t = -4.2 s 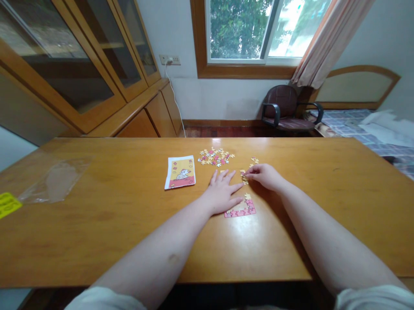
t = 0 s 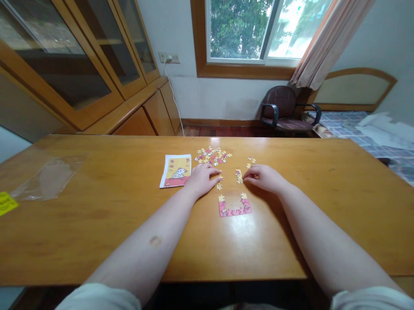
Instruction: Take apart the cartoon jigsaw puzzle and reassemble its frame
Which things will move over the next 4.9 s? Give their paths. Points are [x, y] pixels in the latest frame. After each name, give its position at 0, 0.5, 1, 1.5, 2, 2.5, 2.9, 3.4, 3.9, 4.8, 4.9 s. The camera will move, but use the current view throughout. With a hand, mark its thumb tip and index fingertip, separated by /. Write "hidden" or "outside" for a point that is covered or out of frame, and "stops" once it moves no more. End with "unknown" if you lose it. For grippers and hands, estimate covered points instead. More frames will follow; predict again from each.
yellow puzzle edge piece: [248, 165] [248, 165] [248, 165] [248, 165] [248, 165] [247, 166] [246, 168] [245, 167] [243, 166] [224, 167] [223, 169]
right hand: [247, 178]/[245, 179] [246, 183]/[243, 184] [247, 208]/[243, 197] [247, 207]/[244, 198] [252, 168]/[253, 170] [247, 167]/[248, 166] [248, 168]/[248, 170] [249, 168]/[246, 166] [246, 168]/[243, 166] [225, 169]/[223, 166] [225, 170]/[223, 167]

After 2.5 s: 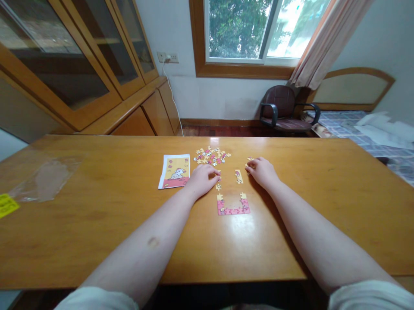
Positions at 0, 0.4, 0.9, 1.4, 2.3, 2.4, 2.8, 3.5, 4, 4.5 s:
yellow puzzle edge piece: [246, 166] [245, 168] [244, 167] [242, 166] [223, 167] [222, 169] stops
left hand: [218, 177]/[220, 177] [218, 176]/[219, 177] [218, 176]/[219, 177] [215, 174]/[217, 174] [215, 175]/[219, 175] [215, 175]/[219, 175] [215, 175]/[218, 174] [215, 175]/[219, 174] [206, 170]/[201, 162] [208, 170]/[194, 161]
right hand: [247, 167]/[247, 166] [247, 168]/[247, 170] [248, 168]/[245, 166] [246, 168]/[242, 166] [224, 170]/[222, 166] [224, 170]/[222, 167] [223, 170]/[221, 168] [223, 171]/[221, 169] [241, 146]/[240, 145] [283, 142]/[279, 139]

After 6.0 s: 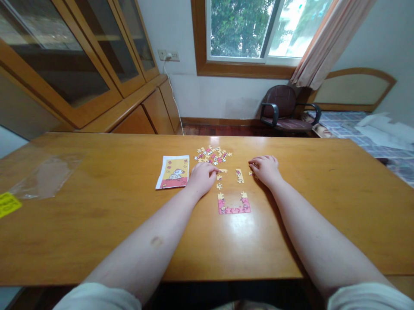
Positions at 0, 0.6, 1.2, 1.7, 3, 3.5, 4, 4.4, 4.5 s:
yellow puzzle piece with red marking: hidden [254, 166] [250, 167] [232, 169] [220, 170] stops
right hand: [250, 164]/[249, 164] [257, 162]/[252, 160] [250, 165]/[252, 166] [233, 171]/[232, 169] [222, 171]/[222, 166] [225, 170]/[225, 169] [223, 173]/[222, 173] stops

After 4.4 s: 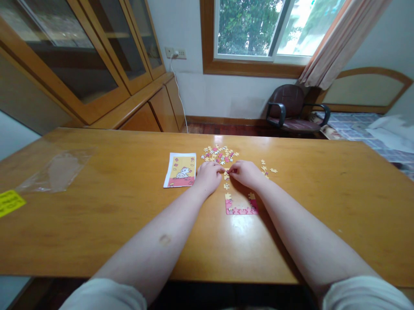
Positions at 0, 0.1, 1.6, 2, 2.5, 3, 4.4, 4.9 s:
left hand: [218, 172]/[225, 172] [218, 172]/[225, 172] [225, 180]/[224, 179] [225, 179]/[224, 178] [224, 177]/[223, 175] [222, 176]/[225, 175] stops
right hand: [232, 173]/[229, 174] [232, 173]/[229, 174] [230, 180]/[230, 179] [228, 176]/[231, 177] [231, 170]/[230, 171] [231, 172]/[228, 173] [269, 171]/[265, 171] [260, 174]/[255, 173]

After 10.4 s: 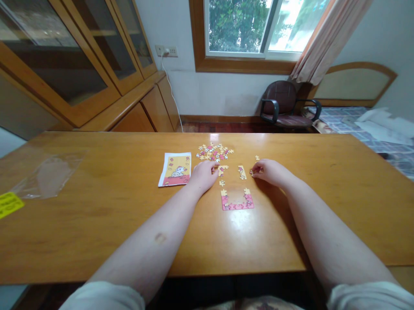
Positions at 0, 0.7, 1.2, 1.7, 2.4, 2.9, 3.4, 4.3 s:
small yellow puzzle piece: [252, 173] [251, 174] [251, 176] [250, 175] [237, 174] [227, 176] [225, 176] [222, 175]
left hand: [217, 170]/[219, 166] [216, 170]/[219, 167] [216, 170]/[219, 167] [217, 170]/[219, 167] [218, 169]/[220, 169] [224, 173]/[223, 176] [223, 173]/[222, 178] [218, 170]/[218, 172]
right hand: [254, 175]/[253, 173] [255, 174]/[250, 173] [253, 176]/[252, 174] [253, 174]/[250, 175] [240, 174]/[237, 174] [229, 176]/[229, 174] [230, 176]/[228, 176] [227, 176]/[225, 177]

